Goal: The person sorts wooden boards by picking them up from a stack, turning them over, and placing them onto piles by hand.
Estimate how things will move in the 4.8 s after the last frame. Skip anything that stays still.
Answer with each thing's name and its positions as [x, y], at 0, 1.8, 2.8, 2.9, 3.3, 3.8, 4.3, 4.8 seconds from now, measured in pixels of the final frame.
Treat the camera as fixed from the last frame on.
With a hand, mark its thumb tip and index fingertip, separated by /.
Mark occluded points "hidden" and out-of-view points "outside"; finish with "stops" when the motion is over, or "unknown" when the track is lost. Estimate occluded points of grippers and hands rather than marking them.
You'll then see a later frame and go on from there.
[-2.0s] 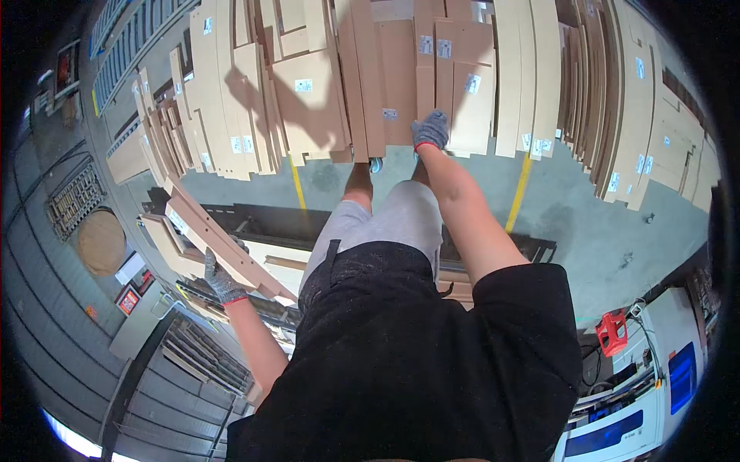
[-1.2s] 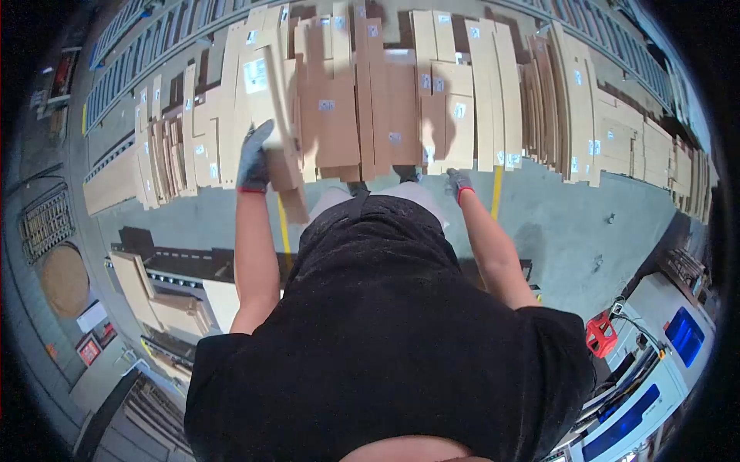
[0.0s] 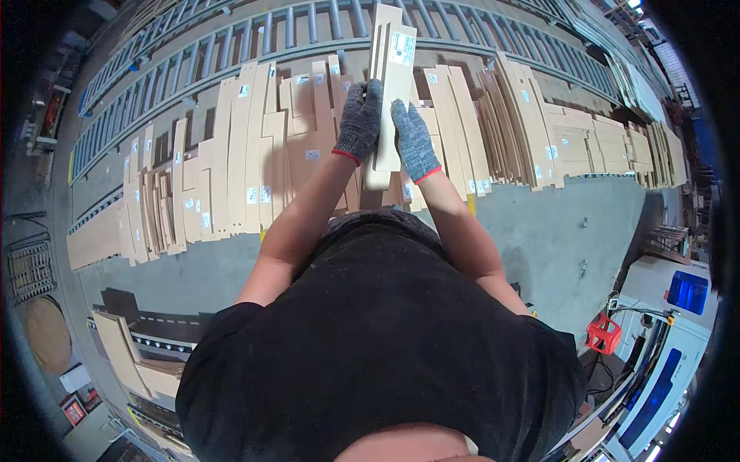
long narrow wooden board: [378, 87] [277, 186] [294, 170] [305, 162] [310, 149] [298, 154] [302, 153] [310, 158]
medium narrow wooden board: [384, 104] [289, 206] [305, 189] [312, 180] [328, 168] [319, 169] [323, 168] [333, 175]
short wooden board with label at top: [395, 95] [391, 185] [373, 164] stops
left hand: [376, 82]/[378, 89] [277, 190]/[282, 194] [297, 172]/[293, 173] [307, 165]/[297, 164] [322, 149]/[315, 147] [311, 149]/[302, 147] [315, 151]/[306, 150] [322, 157]/[313, 154]
right hand: [398, 124]/[389, 104] [384, 179]/[387, 181] [349, 184]/[345, 189] [336, 175]/[330, 179] [328, 171]/[328, 171] [318, 169]/[321, 168] [323, 170]/[324, 170] [331, 178]/[333, 179]

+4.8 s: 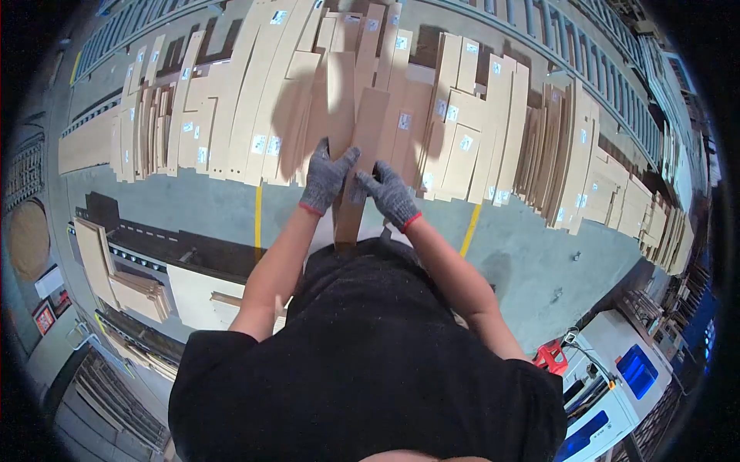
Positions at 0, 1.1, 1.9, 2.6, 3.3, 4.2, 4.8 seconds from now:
long narrow wooden board: [341, 144] [342, 111] [332, 112] [332, 114] [314, 118] [301, 124] [309, 121]
medium narrow wooden board: [362, 171] [347, 128] [336, 129] [335, 128] [314, 132] [298, 134] [306, 133]
short wooden board with label at top: [401, 141] [401, 141] [405, 137] [468, 163] [457, 156] stops
short wooden board with label at bottom: [435, 158] [435, 158] [435, 158] [435, 158] [430, 151] [480, 183] [477, 163]
left hand: [356, 150]/[346, 138] [350, 120]/[345, 114] [337, 123]/[334, 116] [335, 120]/[333, 115] [316, 118]/[311, 115] [301, 125]/[301, 122] [305, 116]/[307, 117]
right hand: [358, 174]/[361, 171] [393, 144]/[410, 139] [398, 141]/[416, 133] [460, 165]/[475, 159] [427, 156]/[441, 148] [480, 179]/[484, 178] [475, 176]/[482, 175]

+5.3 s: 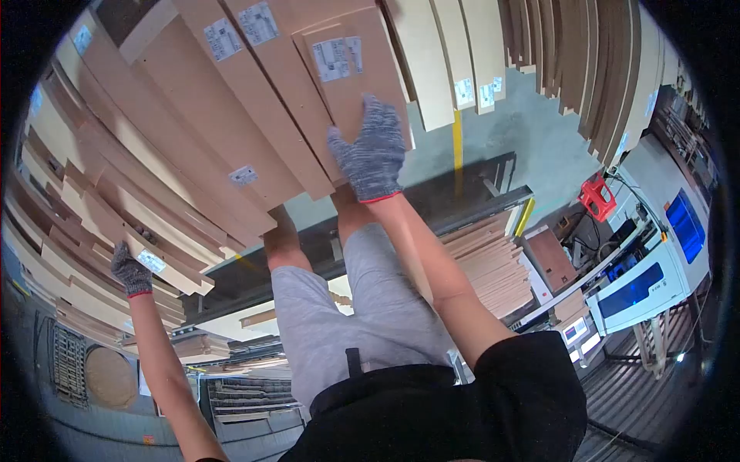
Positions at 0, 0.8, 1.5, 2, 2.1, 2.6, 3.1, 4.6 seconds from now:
medium narrow wooden board: [139, 249] [141, 246] [148, 238] stops
short wooden board with label at top: [345, 99] [347, 97] outside outside outside outside stops
left hand: [121, 244]/[126, 230] [125, 244]/[127, 232] [132, 235]/[128, 225] [133, 234]/[130, 219] [132, 234]/[130, 219] [129, 236]/[126, 222] [129, 234]/[130, 221] [126, 229]/[126, 215]
right hand: [333, 132]/[370, 96] [335, 128]/[368, 98] outside outside outside outside [324, 32]/[353, 2] [332, 29]/[340, 6]

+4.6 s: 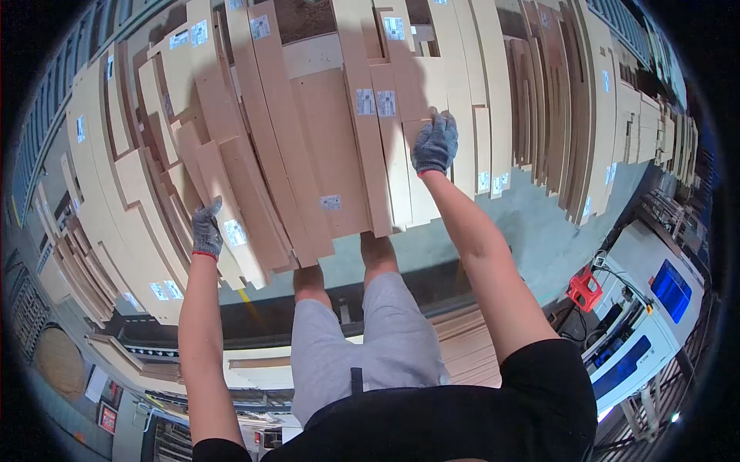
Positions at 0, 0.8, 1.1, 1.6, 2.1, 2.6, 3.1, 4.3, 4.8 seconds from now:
long narrow wooden board: [210, 196] [212, 201] [216, 209] [215, 203] [217, 205] [218, 208] [222, 216] [216, 196] [220, 191]
medium narrow wooden board: [227, 214] [232, 215] [235, 216] [235, 209] [291, 179] [251, 196] [250, 202] stops
left hand: [217, 198]/[214, 190] [219, 201]/[221, 197] [222, 203]/[223, 200] [216, 194]/[220, 199] [213, 186]/[220, 195] [211, 186]/[223, 191] [208, 187]/[224, 195] [227, 221]/[208, 212] [243, 223]/[213, 213]
right hand: [429, 123]/[435, 111] [421, 123]/[431, 113] [284, 196]/[284, 180] [240, 230]/[245, 214] [296, 198]/[296, 194] [263, 213]/[271, 202] [255, 220]/[272, 217] [258, 213]/[262, 192] unknown

